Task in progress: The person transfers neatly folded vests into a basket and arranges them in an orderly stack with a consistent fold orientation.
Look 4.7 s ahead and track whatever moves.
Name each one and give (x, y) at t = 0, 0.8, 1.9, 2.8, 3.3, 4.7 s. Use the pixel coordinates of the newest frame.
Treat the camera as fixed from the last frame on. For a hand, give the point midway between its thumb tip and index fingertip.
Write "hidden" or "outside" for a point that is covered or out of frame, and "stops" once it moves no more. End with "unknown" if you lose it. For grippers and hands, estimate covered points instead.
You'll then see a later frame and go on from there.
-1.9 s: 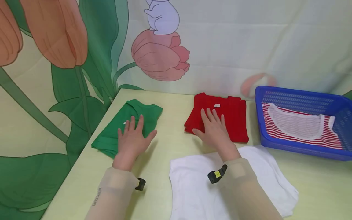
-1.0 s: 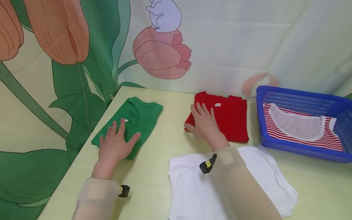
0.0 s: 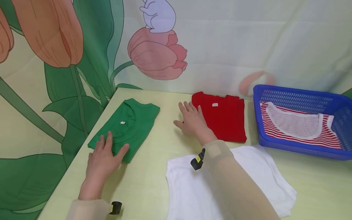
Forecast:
folded green vest: (126, 128) (126, 128) (126, 128) (125, 128) (129, 128) (133, 127)
left hand: (122, 135) (116, 139) (116, 141) (125, 144) (127, 143) (133, 139)
right hand: (173, 112) (168, 111) (152, 114) (148, 120) (152, 122) (151, 122)

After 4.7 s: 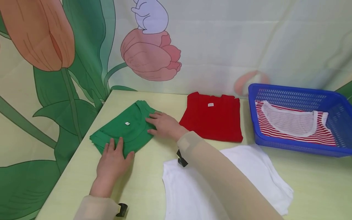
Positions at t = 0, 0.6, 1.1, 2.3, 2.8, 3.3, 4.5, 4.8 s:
left hand: (128, 141) (125, 142) (122, 141) (121, 131) (106, 121) (103, 125) stops
right hand: (147, 124) (149, 128) (150, 133) (151, 127) (163, 117) (165, 120) (161, 118) (160, 117)

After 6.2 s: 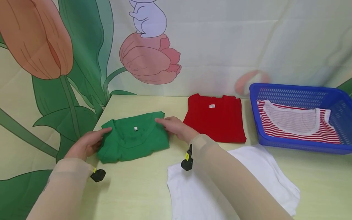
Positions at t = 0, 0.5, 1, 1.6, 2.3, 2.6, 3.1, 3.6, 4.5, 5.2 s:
folded green vest: (135, 136) (135, 136) (135, 136) (135, 138) (138, 133) (139, 132) (143, 126) (148, 121) (157, 114) (167, 111)
left hand: (109, 129) (111, 128) (115, 128) (114, 126) (114, 122) (114, 120) (118, 114) (122, 109) (129, 102) (141, 101)
right hand: (158, 119) (157, 118) (156, 118) (154, 122) (160, 119) (163, 118) (169, 113) (174, 108) (183, 103) (192, 101)

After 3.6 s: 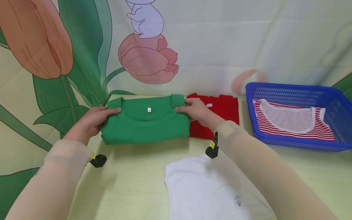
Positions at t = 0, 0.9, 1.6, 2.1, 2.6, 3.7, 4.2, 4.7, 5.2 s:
folded green vest: (146, 120) (155, 113) (165, 110) (174, 106) (186, 101) (204, 98) (211, 98) (219, 97) (227, 98)
left hand: (121, 108) (128, 101) (139, 100) (147, 96) (159, 89) (172, 87) (179, 87) (184, 86) (190, 87)
right hand: (172, 107) (181, 102) (189, 101) (198, 97) (209, 94) (224, 89) (231, 89) (240, 88) (246, 90)

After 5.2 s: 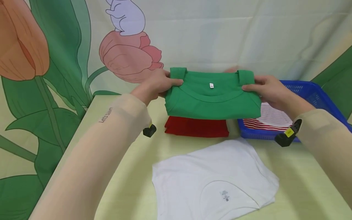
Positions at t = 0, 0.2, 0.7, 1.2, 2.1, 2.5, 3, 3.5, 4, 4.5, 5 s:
folded green vest: (212, 95) (215, 95) (221, 96) (229, 97) (244, 99) (247, 100) (250, 101) (256, 102) (261, 103) (270, 103) (277, 103)
left hand: (175, 85) (177, 86) (183, 86) (191, 87) (202, 89) (204, 90) (206, 91) (212, 92) (217, 91) (226, 90) (232, 81)
right hand: (231, 87) (232, 88) (238, 88) (245, 88) (259, 90) (261, 92) (264, 92) (270, 93) (274, 95) (285, 93) (290, 93)

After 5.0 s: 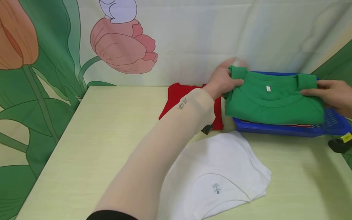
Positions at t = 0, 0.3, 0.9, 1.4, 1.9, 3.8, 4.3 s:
folded green vest: (273, 98) (278, 99) (284, 100) (283, 101) (280, 105) (280, 111) (277, 112)
left hand: (228, 74) (231, 82) (237, 86) (238, 88) (236, 92) (243, 101) (242, 95)
right hand: (288, 87) (293, 87) (301, 86) (298, 89) (293, 92) unknown

